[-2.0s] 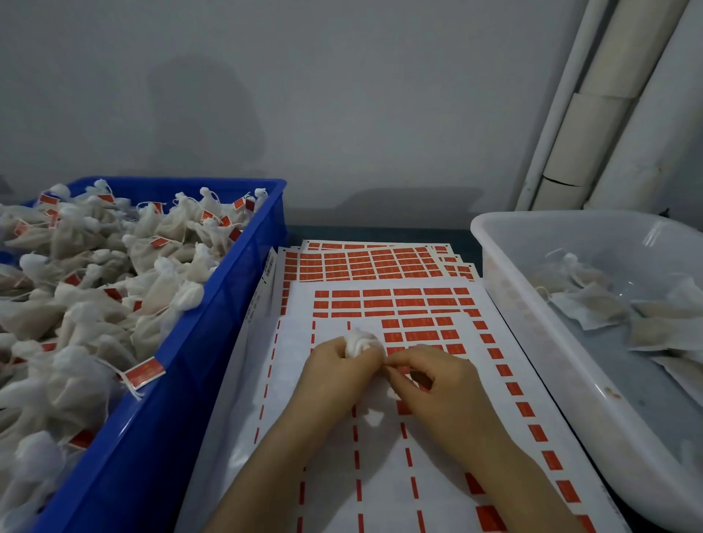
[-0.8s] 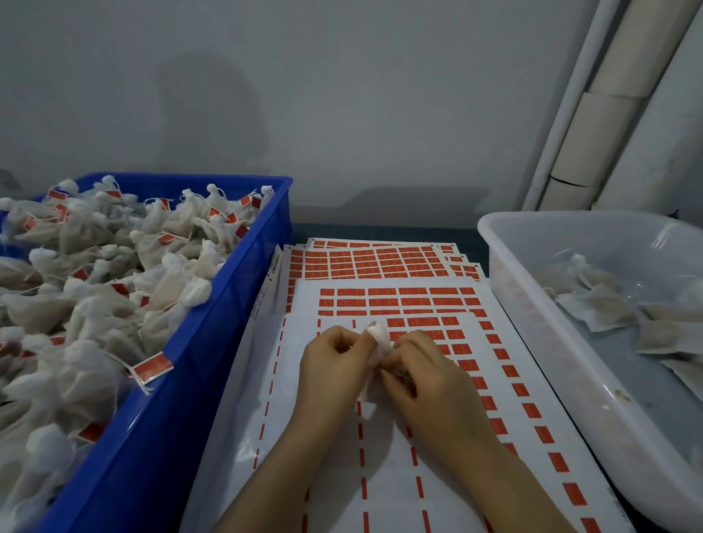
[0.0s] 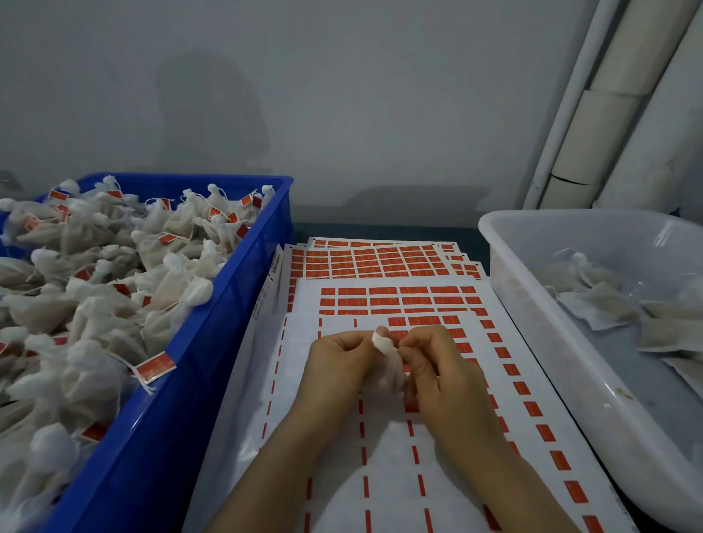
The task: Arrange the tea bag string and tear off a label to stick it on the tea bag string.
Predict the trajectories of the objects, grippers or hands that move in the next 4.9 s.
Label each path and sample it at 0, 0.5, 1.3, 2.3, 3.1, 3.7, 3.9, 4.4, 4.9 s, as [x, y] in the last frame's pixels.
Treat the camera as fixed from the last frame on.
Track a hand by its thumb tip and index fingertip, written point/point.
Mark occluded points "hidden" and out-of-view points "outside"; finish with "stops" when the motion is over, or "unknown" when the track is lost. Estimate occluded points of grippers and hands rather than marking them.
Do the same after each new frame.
white drawstring tea bag: [387, 368] [400, 386] [386, 389] [397, 402] [400, 375] [403, 384] [404, 388] [383, 444] [341, 489]
left hand: [379, 322]/[394, 336] [412, 344]/[422, 345] [376, 323]/[392, 331] [397, 332]/[416, 349] [402, 333]/[402, 332] [403, 337]/[407, 344] [409, 344]/[412, 349] [414, 343]/[430, 361] [374, 323]/[394, 341]
right hand: [398, 354]/[396, 348] [410, 350]/[404, 337] [414, 341]/[401, 331] [415, 329]/[405, 332] [439, 321]/[422, 313] [449, 320]/[432, 307] [452, 320]/[437, 313] [423, 336]/[405, 331] [413, 347]/[394, 342]

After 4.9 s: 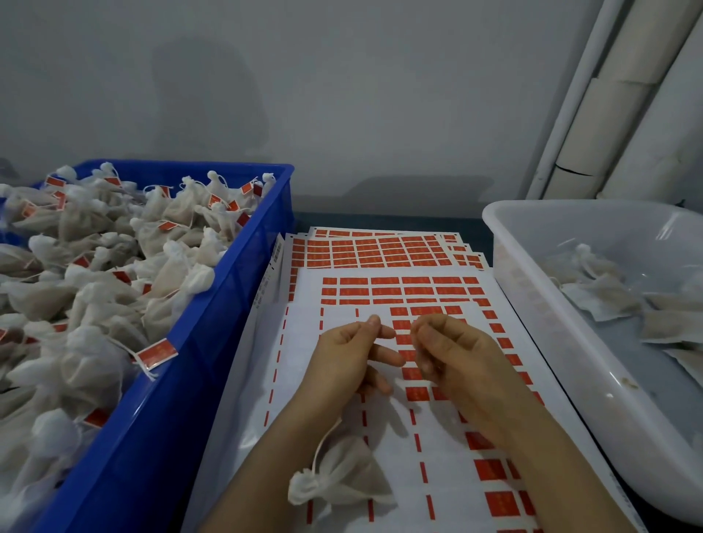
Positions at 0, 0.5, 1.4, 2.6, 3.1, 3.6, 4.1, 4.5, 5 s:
white drawstring tea bag: [344, 476] [331, 486] [402, 367] [385, 362] [383, 409] [374, 398] [379, 407] [378, 390] [350, 363]
left hand: [377, 312]/[397, 330] [373, 312]/[393, 327] [414, 332]/[423, 329] [396, 311]/[390, 318] [415, 335]/[426, 340] [384, 318]/[393, 330] [385, 313]/[381, 327] [382, 312]/[391, 322] [344, 279]/[354, 288]
right hand: [417, 335]/[398, 331] [297, 467]/[268, 474] [414, 319]/[412, 312] [441, 308]/[444, 321] [414, 325]/[421, 327] [409, 345]/[415, 344] [390, 404]/[398, 369] [404, 398]/[403, 367] [402, 402]/[402, 376]

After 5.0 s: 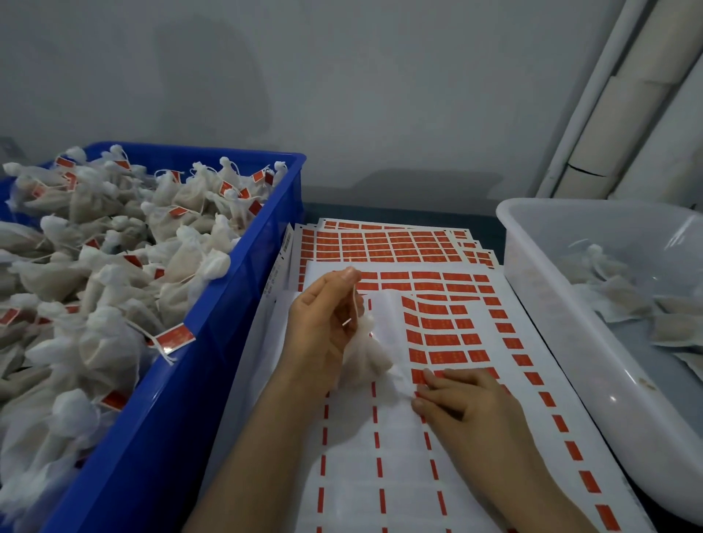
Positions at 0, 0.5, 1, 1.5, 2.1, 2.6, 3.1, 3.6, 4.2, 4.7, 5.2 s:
white drawstring tea bag: [364, 355] [366, 359] [378, 367] [383, 368] [393, 369] [398, 378] stops
red sticker label: [437, 377] [435, 389] [438, 391] [487, 343] [419, 295] [408, 313] [408, 315] [420, 305] [417, 303] [405, 301] [416, 304]
left hand: [359, 271]/[369, 280] [375, 280]/[386, 284] [395, 292]/[404, 292] [393, 291]/[409, 289] [402, 293]/[416, 289] [408, 298]/[424, 295] [407, 300]/[425, 296] [410, 291]/[430, 281] [428, 308]/[416, 275] [418, 304]/[394, 283] [419, 304]/[400, 280]
right hand: [411, 395]/[411, 370] [418, 387]/[418, 364] [420, 385]/[424, 380] [496, 331]/[492, 337] [435, 292]/[417, 281] [413, 310]/[413, 268] [410, 311]/[412, 275] [417, 308]/[421, 275] [431, 306]/[429, 297] [446, 292]/[441, 284] [428, 304]/[426, 302]

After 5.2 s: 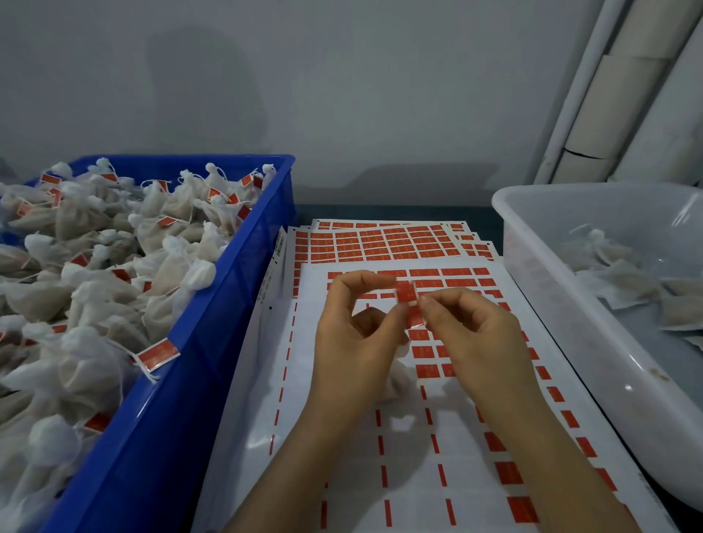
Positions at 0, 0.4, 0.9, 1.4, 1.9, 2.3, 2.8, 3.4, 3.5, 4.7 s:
left hand: [415, 302]/[392, 278] [409, 312]/[410, 282] [398, 300]/[398, 283] [402, 297]/[410, 288] [403, 297]/[414, 292] [399, 295]/[409, 292] [405, 302]/[411, 290] [399, 294]/[410, 295] [401, 298]/[411, 301] [383, 286]/[391, 288]
right hand: [424, 302]/[422, 300] [423, 299]/[423, 302] [409, 310]/[423, 280] [421, 306]/[440, 280] [422, 305]/[447, 282] [426, 294]/[445, 287] [419, 304]/[414, 301] [416, 309]/[415, 302] [415, 310]/[412, 307] [397, 321]/[395, 307]

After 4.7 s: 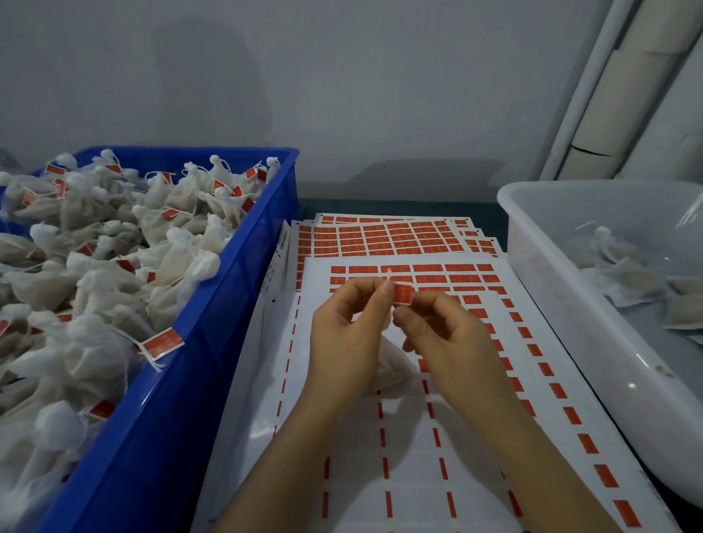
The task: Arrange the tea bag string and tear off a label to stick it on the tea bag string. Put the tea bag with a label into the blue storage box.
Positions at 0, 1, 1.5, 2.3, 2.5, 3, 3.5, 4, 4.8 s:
white drawstring tea bag: [390, 364] [291, 260] [108, 297] [121, 298] stops
red sticker label: [403, 295] [372, 226] [129, 307] [140, 326] stops
red sticker label: [441, 363] [441, 363] [441, 363] [441, 363] [441, 363] [441, 363] [441, 363] [433, 351] [439, 346]
left hand: [386, 280]/[395, 282] [337, 297]/[353, 301] unknown
right hand: [401, 314]/[399, 301] [327, 233]/[329, 235] [150, 275]/[142, 278] [415, 368]/[430, 329] [414, 368]/[426, 333] [414, 366]/[419, 331] [413, 366]/[413, 332] [412, 369]/[411, 329] [423, 371]/[429, 355]

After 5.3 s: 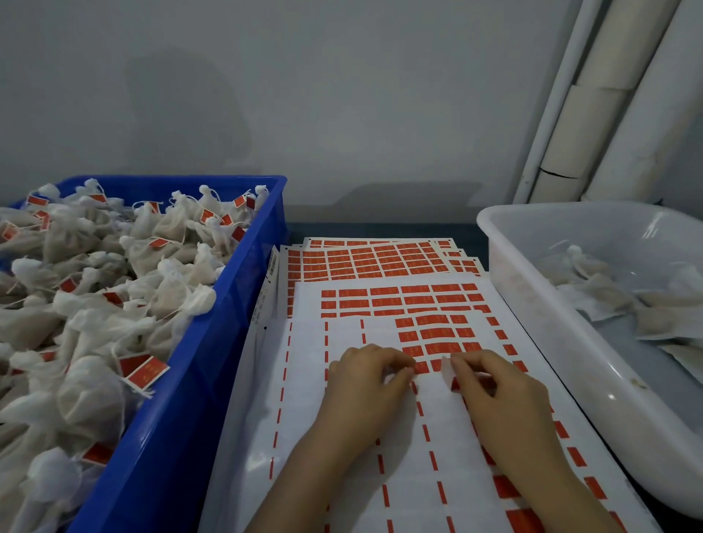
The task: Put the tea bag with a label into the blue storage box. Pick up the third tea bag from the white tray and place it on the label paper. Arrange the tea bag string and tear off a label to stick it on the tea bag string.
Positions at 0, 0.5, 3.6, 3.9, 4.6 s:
red sticker label: [449, 371] [444, 369] hidden [366, 396] [361, 397]
white drawstring tea bag: [670, 322] [670, 322] [408, 351] [404, 362] [404, 377]
right hand: [445, 363]/[448, 354] [429, 376]/[430, 368] [448, 317]/[440, 310] [436, 332]/[435, 325] [483, 307]/[472, 308]

